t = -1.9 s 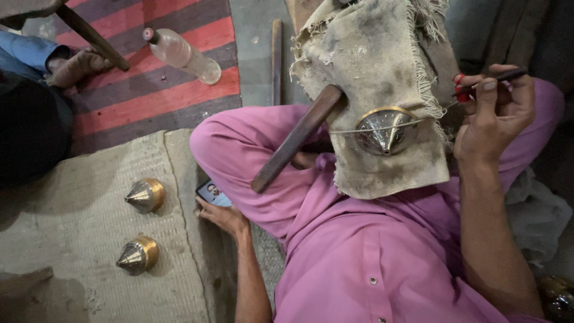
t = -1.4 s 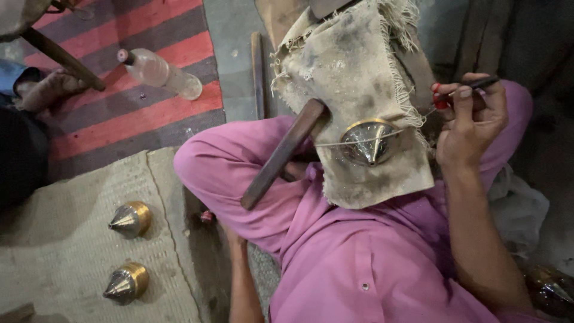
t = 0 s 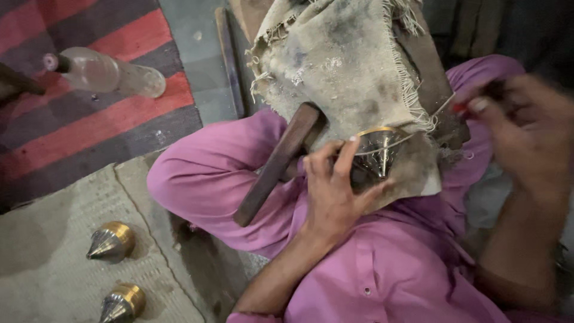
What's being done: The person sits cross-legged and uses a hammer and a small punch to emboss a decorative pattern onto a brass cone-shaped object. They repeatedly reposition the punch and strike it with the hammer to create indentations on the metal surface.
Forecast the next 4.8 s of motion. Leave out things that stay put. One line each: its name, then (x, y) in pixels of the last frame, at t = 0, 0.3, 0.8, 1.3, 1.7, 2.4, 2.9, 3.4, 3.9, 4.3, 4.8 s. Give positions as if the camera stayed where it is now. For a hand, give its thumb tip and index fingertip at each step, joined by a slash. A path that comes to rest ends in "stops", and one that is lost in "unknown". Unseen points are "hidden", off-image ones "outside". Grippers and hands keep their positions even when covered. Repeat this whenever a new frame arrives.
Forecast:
dark wooden mallet stick: (279, 163) (278, 157) (276, 160) (276, 128) (281, 113) (268, 119) (279, 115) (268, 103) (286, 93) (283, 97) (267, 111)
small metal punch: (477, 95) (400, 120) (348, 130) (339, 132) (339, 133) (354, 126) (358, 126) (360, 122) (358, 122) (362, 119) (360, 126)
left hand: (387, 187)/(352, 143) (295, 167)/(266, 136) (272, 177)/(255, 157) (259, 159)/(246, 113) (251, 142)/(248, 95) (256, 150)/(243, 103) (245, 130)/(259, 84) (246, 112)/(265, 72) (258, 114)/(270, 66) (253, 110)/(276, 66) (258, 140)/(253, 90)
right hand: (469, 108)/(469, 98) (393, 130)/(393, 112) (345, 133)/(339, 119) (337, 140)/(332, 122) (337, 140)/(333, 125) (348, 133)/(349, 114) (348, 132)/(359, 121) (349, 131)/(360, 122) (346, 131)/(355, 121) (353, 129)/(359, 121) (352, 134)/(353, 121)

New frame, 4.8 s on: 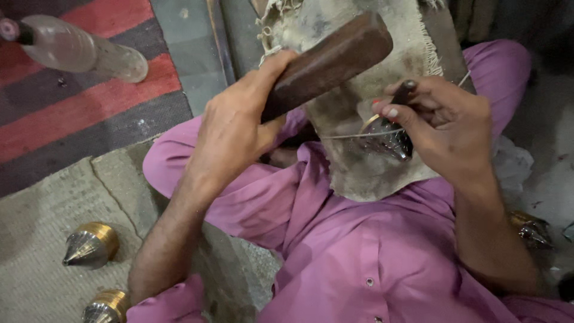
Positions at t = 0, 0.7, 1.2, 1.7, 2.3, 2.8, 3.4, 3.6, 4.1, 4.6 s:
dark wooden mallet stick: (300, 79) (298, 88) (283, 143) (298, 173) (298, 173) (278, 157) (280, 133) (289, 124) (275, 109) (284, 119)
small metal punch: (400, 97) (386, 100) (495, 80) (521, 103) (471, 105) (390, 104) (390, 102) (388, 102) (432, 93) (388, 101)
brass and silver cone: (387, 135) (387, 135) (387, 135) (411, 121) (395, 134) stops
left hand: (285, 114)/(290, 51) (275, 105)/(296, 48) (292, 158)/(276, 118) (423, 166)/(461, 111) (407, 181)/(366, 131) (292, 174)/(272, 149) (290, 154)/(272, 117) (290, 149)/(276, 99) (282, 138)/(262, 88) (287, 148)/(272, 96)
right hand: (390, 106)/(392, 92) (380, 110)/(381, 95) (482, 74)/(491, 70) (510, 106)/(512, 103) (455, 110)/(463, 94) (383, 109)/(384, 96) (384, 108)/(383, 92) (387, 112)/(386, 88) (427, 91)/(435, 85) (384, 107)/(385, 88)

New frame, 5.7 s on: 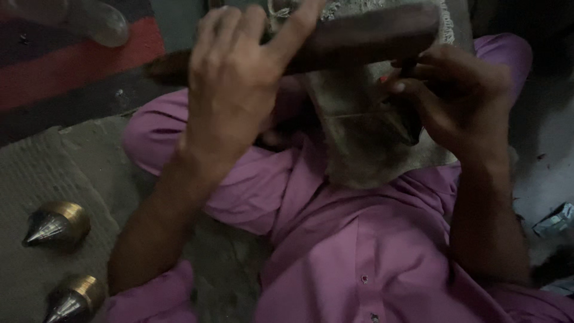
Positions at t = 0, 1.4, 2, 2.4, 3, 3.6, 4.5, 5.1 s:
dark wooden mallet stick: (300, 49) (329, 43) (342, 17) (319, 26) (344, 6) (341, 10) outside outside
small metal punch: (405, 72) (416, 68) (417, 67) (434, 57) (434, 61) (431, 59) (449, 58) (447, 56)
left hand: (274, 50)/outside (303, 65)/outside (292, 44)/outside (287, 47)/outside (328, 50)/outside (306, 10)/outside (347, 35)/outside (332, 17)/outside
right hand: (396, 81)/(400, 53) (409, 76)/(421, 45) (411, 71)/(418, 52) (426, 65)/(436, 35) (423, 68)/(438, 42) (423, 68)/(437, 40) (436, 67)/(450, 43) (435, 65)/(446, 41)

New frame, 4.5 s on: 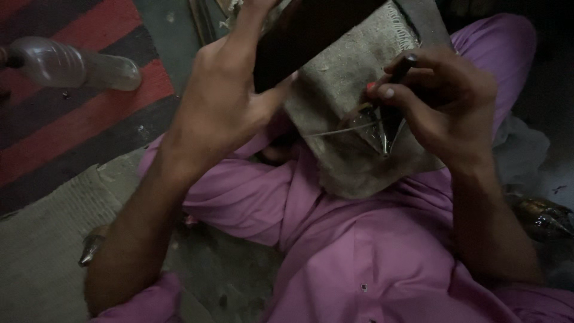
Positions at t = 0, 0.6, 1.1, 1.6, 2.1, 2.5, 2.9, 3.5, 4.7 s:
dark wooden mallet stick: (291, 40) (290, 46) (298, 33) (295, 29) (277, 53) (273, 60) (267, 145) (276, 172) (274, 154)
small metal punch: (396, 76) (394, 74) (395, 73) (401, 71) (392, 78) (430, 61) (494, 51) (473, 80) (395, 87)
brass and silver cone: (375, 127) (375, 127) (375, 127) (375, 127) (375, 127) (375, 127) (375, 127) (391, 111) (379, 122)
left hand: (286, 75)/outside (269, 60)/outside (278, 46)/outside (260, 60)/outside (271, 43)/outside (246, 74)/(273, 7) (281, 156)/(258, 103) (390, 142)/(431, 101) (289, 173)/(261, 142)
right hand: (387, 85)/(392, 63) (385, 84)/(389, 61) (387, 84)/(392, 60) (389, 80)/(397, 56) (383, 87)/(395, 63) (420, 66)/(427, 58) (485, 55)/(488, 53) (462, 88)/(458, 67) (391, 96)/(391, 73)

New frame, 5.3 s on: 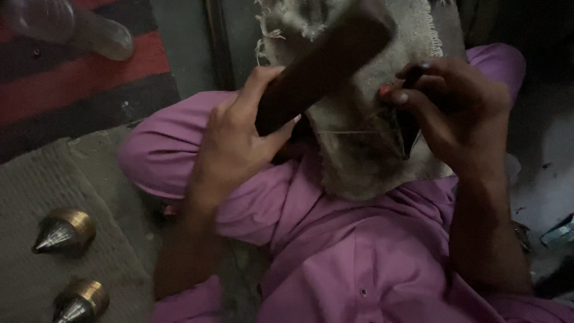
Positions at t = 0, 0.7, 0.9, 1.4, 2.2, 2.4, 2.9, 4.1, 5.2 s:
dark wooden mallet stick: (300, 88) (302, 61) (304, 59) (301, 44) (307, 48) (315, 41) (327, 38) (295, 60) (337, 18)
small metal punch: (409, 83) (404, 86) (405, 86) (408, 81) (430, 77) (428, 77) (430, 79) (452, 76) (449, 78)
left hand: (297, 116)/(283, 69) (291, 73)/(317, 13) (283, 68)/(316, 11) (292, 48)/outside (281, 77)/(298, 19) (290, 70)/(303, 15) (314, 63)/outside (289, 88)/(297, 33) (360, 23)/outside
right hand: (402, 91)/(410, 59) (401, 90)/(403, 63) (398, 91)/(402, 68) (399, 92)/(406, 65) (422, 85)/(430, 60) (420, 85)/(429, 60) (420, 88)/(433, 62) (441, 83)/(451, 65) (439, 87)/(448, 69)

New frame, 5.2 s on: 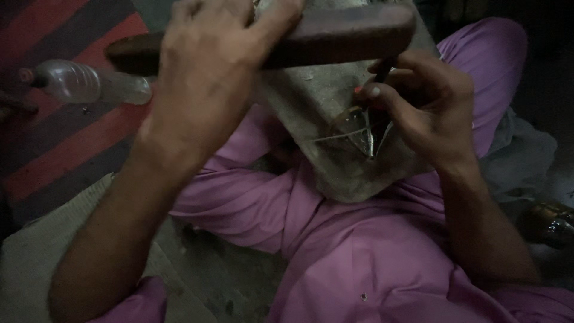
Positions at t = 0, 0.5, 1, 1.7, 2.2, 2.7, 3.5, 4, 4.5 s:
dark wooden mallet stick: (267, 43) (250, 53) (261, 143) (266, 162) (266, 162) (266, 162) (258, 153) (266, 129) (259, 122)
small metal punch: (379, 76) (384, 72) (519, 23) (505, 27) (495, 29) (495, 36) (320, 117) (319, 121) (321, 123)
brass and silver cone: (361, 131) (361, 131) (361, 131) (376, 125) (372, 123) (377, 129) stops
left hand: (267, 51)/outside (253, 52)/(280, 3) (280, 158)/(255, 112) (403, 157)/(377, 108) (398, 156)/(346, 122) (368, 163)/(345, 141) (260, 175)/(242, 150) (254, 165)/(217, 127) (234, 139)/(216, 113)
right hand: (372, 86)/(376, 69) (380, 82)/(378, 61) (501, 32)/(502, 28) (497, 28)/(498, 26) (487, 27)/(487, 26) (473, 43)/(485, 32) (319, 122)/(310, 106) (319, 127)/(313, 112) (318, 128)/(313, 116)

